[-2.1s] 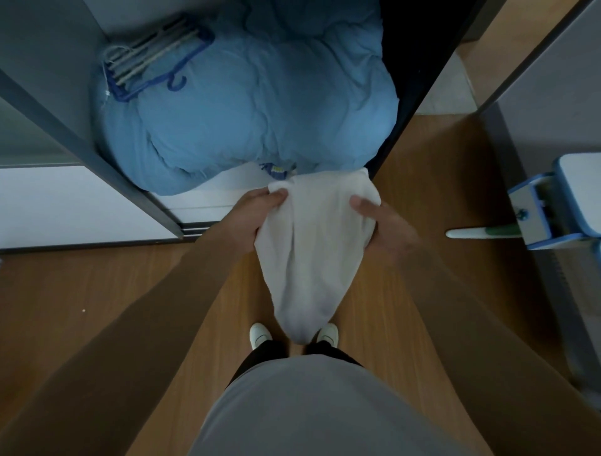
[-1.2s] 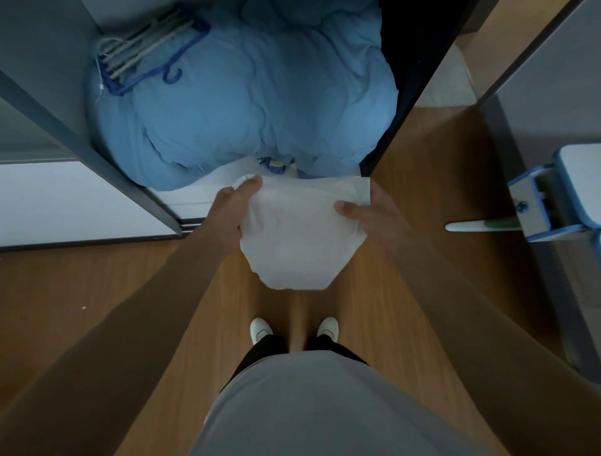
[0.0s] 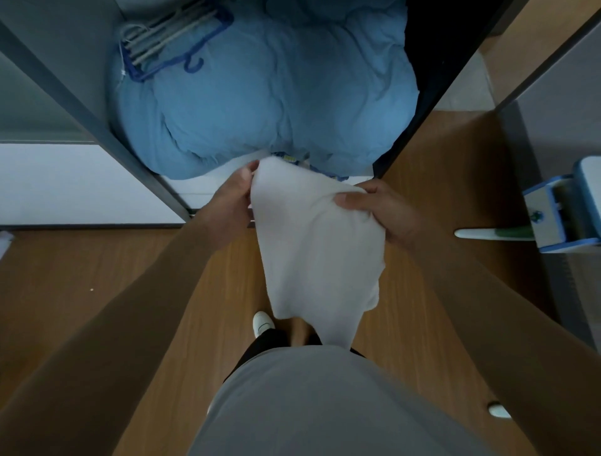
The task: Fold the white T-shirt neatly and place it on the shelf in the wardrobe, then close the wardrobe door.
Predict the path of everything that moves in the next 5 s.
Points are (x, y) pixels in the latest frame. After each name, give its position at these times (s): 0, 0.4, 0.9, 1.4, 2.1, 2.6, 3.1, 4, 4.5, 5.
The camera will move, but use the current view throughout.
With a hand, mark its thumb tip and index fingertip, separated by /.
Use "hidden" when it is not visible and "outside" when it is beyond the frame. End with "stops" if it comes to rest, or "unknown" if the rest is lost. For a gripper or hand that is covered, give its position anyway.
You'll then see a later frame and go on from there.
white T-shirt: (317, 246) (324, 228) (295, 219) (293, 232) (262, 170) (304, 131) (313, 16) outside outside outside
left hand: (254, 170)/(271, 170) (296, 199)/(300, 188) (264, 164)/(278, 173) (247, 190)/(242, 172) (219, 161)/(226, 135) (251, 111)/(252, 106) (221, 41)/(235, 25) outside outside outside
right hand: (332, 201)/(330, 207) (347, 181)/(334, 191) (320, 207)/(325, 195) (329, 187)/(349, 177) (311, 155)/(299, 144) (355, 100)/(357, 96) outside outside outside outside

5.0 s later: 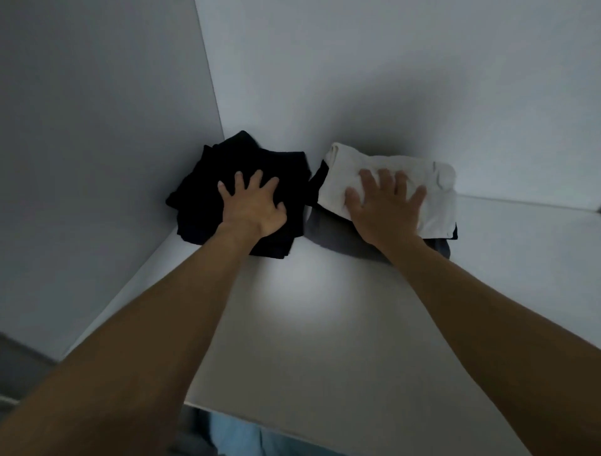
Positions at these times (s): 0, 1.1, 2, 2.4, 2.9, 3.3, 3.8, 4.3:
pile of black clothes: (240, 193) (193, 253) (193, 253) (193, 253) hidden hidden hidden hidden
stack of folded gray and black clothes: (346, 235) (342, 349) (342, 349) (342, 349) hidden hidden hidden hidden
sliding wardrobe door with frosted glass: hidden hidden (72, 340) (102, 378) outside outside outside outside
left hand: (280, 204)/(275, 176) (207, 350)/(225, 318) outside outside/(147, 454) outside outside outside outside
right hand: (350, 192)/(364, 175) (295, 236)/(277, 251) outside (112, 343)/(95, 354) outside outside unknown

